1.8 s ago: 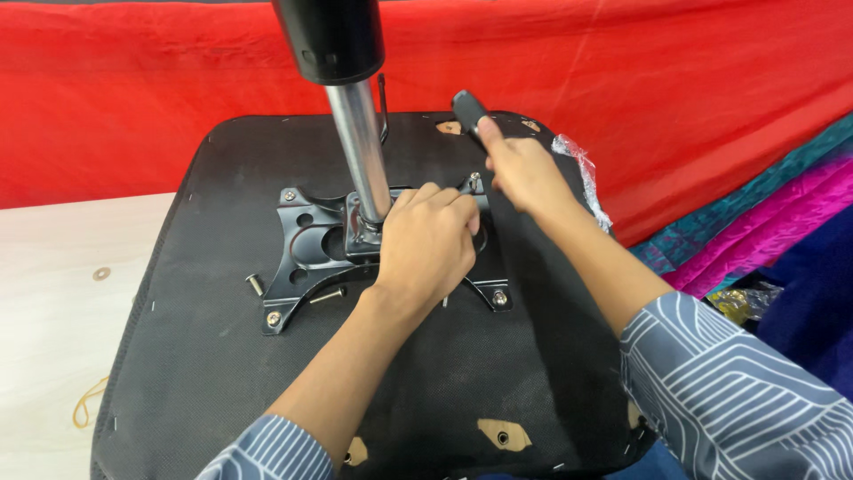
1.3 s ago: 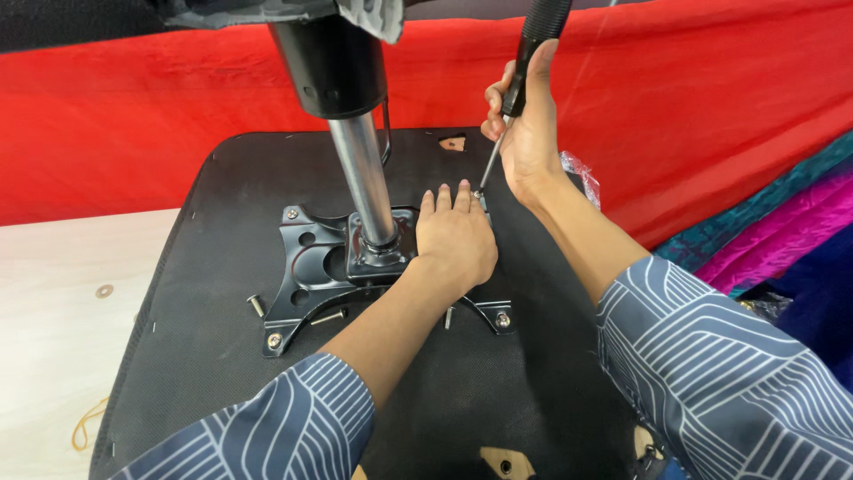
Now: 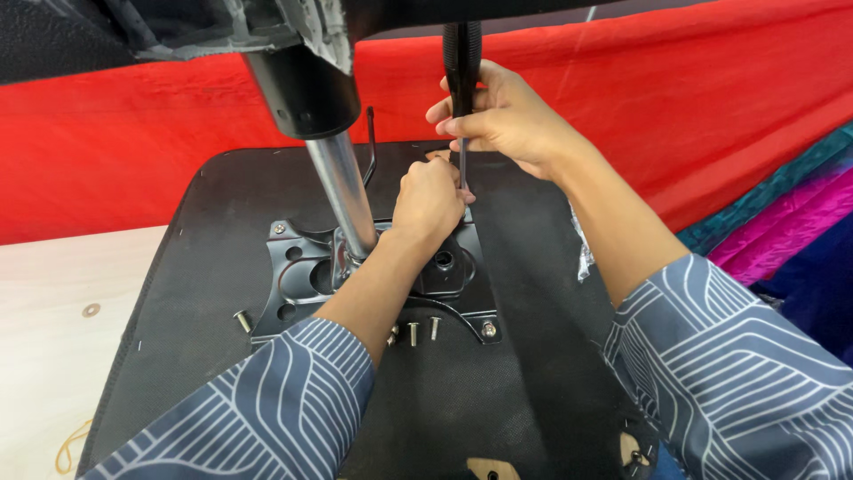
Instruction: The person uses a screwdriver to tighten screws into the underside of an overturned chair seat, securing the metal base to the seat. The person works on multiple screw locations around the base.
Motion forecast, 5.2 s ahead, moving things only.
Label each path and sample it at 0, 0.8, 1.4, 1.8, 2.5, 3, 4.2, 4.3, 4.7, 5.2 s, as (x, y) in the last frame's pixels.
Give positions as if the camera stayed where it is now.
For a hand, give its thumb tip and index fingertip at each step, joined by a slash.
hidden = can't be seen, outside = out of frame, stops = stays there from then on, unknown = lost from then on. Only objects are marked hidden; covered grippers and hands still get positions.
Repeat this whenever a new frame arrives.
black-handled screwdriver: (462, 96) (466, 93) (471, 96) (473, 98) (471, 107) (460, 111) (473, 119) (457, 117) stops
left hand: (467, 194)/(462, 194) (463, 185)/(471, 180) (474, 177)/(473, 167) (466, 176)/(479, 163) (466, 173)/(476, 168) (477, 187)/(463, 177) (467, 187)/(473, 185) (462, 187)/(472, 180) (472, 191)/(470, 186) (468, 188)/(473, 183)
right hand: (445, 122)/(443, 86) (454, 132)/(447, 97) (446, 128)/(447, 84) (462, 138)/(461, 99) (460, 134)/(446, 89) (449, 153)/(447, 117) (464, 137)/(449, 103) (462, 140)/(443, 110) (440, 157)/(461, 120) (446, 160)/(446, 124)

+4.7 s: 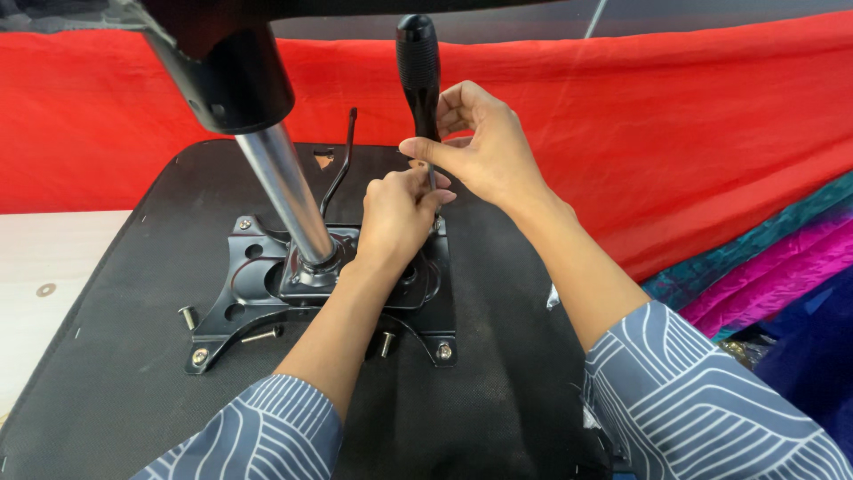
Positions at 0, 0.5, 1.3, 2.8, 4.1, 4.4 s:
right hand: (405, 153)/(432, 115) (411, 157)/(414, 118) (399, 152)/(419, 116) (408, 147)/(424, 110) (403, 151)/(420, 121) (395, 152)/(429, 114)

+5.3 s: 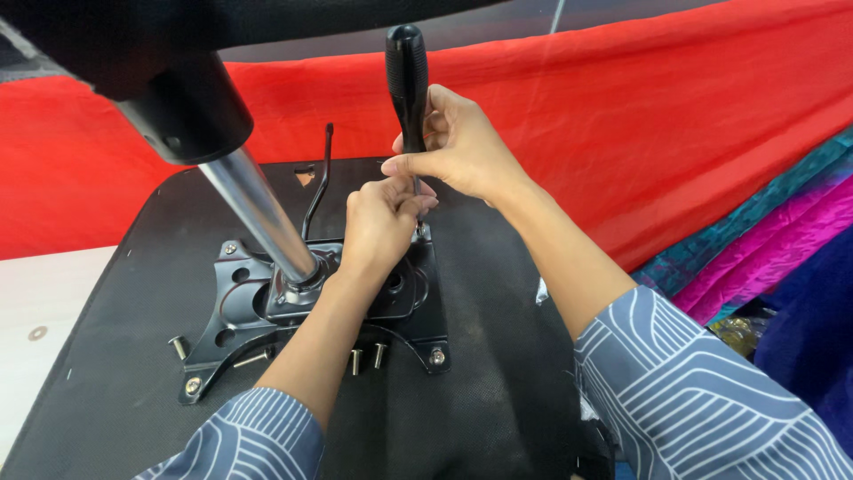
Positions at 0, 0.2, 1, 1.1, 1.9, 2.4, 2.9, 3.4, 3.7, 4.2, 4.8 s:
black-handled screwdriver: (412, 123) (406, 124) (410, 124) (407, 121) (397, 127) (392, 128) (397, 123) (394, 130) (402, 130) (394, 134) (408, 128)
left hand: (421, 201)/(427, 195) (417, 199)/(424, 201) (411, 208)/(427, 201) (410, 205)/(430, 200) (412, 195)/(417, 190) (424, 192)/(417, 185) (405, 204)/(421, 183) (421, 200)/(416, 192) (413, 198)/(422, 189) (418, 199)/(409, 197) (413, 203)/(430, 180)
right hand: (392, 171)/(406, 128) (398, 148)/(385, 116) (405, 150)/(384, 113) (395, 153)/(386, 119) (398, 154)/(382, 100) (369, 175)/(405, 141) (392, 158)/(383, 123) (370, 174)/(384, 138) (398, 158)/(379, 125) (369, 179)/(398, 140) (391, 167)/(396, 145)

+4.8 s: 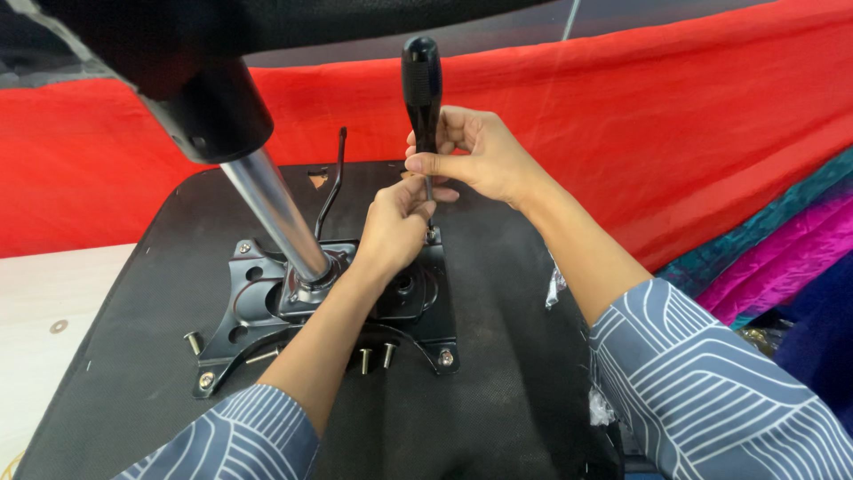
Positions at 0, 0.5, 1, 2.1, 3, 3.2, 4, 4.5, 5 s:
left hand: (429, 204)/(446, 182) (438, 206)/(438, 191) (431, 204)/(432, 189) (437, 195)/(430, 189) (443, 192)/(439, 188) (437, 196)/(434, 194) (436, 200)/(435, 190) (444, 197)/(441, 193) (431, 204)/(431, 181)
right hand: (409, 168)/(413, 147) (390, 193)/(418, 163) (405, 173)/(412, 142) (399, 180)/(421, 149) (412, 177)/(409, 129) (424, 164)/(401, 129) (412, 164)/(404, 132) (402, 179)/(411, 135) (403, 177)/(425, 142)

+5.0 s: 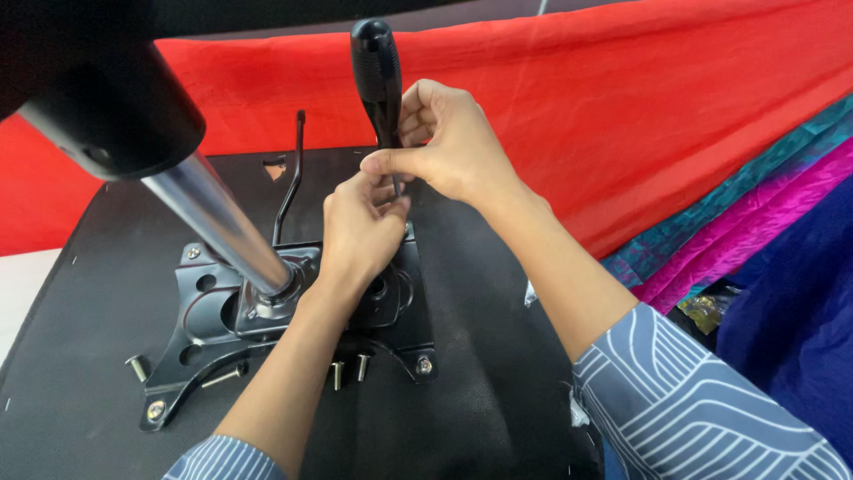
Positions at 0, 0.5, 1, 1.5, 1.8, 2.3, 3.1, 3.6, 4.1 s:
black-handled screwdriver: (385, 123) (377, 109) (394, 114) (396, 115) (397, 122) (365, 79) (401, 116) (401, 122) (400, 127)
left hand: (400, 198)/(401, 172) (394, 109)/(359, 100) (400, 124)/(376, 84) (413, 62)/outside (405, 64)/(415, 52) (394, 17)/(375, 34) outside/(421, 34) (419, 0)/(423, 84) outside/(411, 60)
right hand: (369, 170)/(393, 130) (371, 154)/(410, 133) (394, 155)/(396, 127) (387, 154)/(407, 125) (397, 158)/(375, 141) (379, 153)/(382, 125) (391, 161)/(391, 132) (378, 161)/(402, 118) (387, 171)/(380, 152)

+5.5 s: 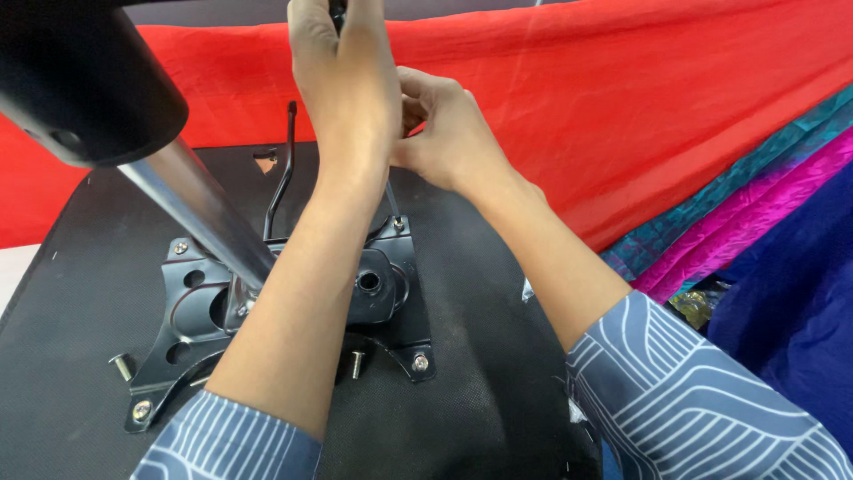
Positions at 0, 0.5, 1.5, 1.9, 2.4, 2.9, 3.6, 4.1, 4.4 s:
black-handled screwdriver: (388, 187) (379, 117) (375, 114) (382, 123) (383, 108) (361, 135) (385, 110) (387, 62) (393, 127)
left hand: outside/(356, 23) outside/(380, 38) outside/(367, 30) outside/(369, 48) outside/(385, 39) (348, 33)/(350, 73) outside/(391, 38) (350, 33)/(392, 81) (364, 8)/(407, 76)
right hand: (369, 146)/(360, 86) (381, 147)/(367, 128) (382, 156)/(360, 121) (374, 175)/(384, 137) (382, 159)/(372, 128) (380, 154)/(363, 135) (377, 163)/(384, 130) (392, 166)/(380, 140) (382, 184)/(381, 161)

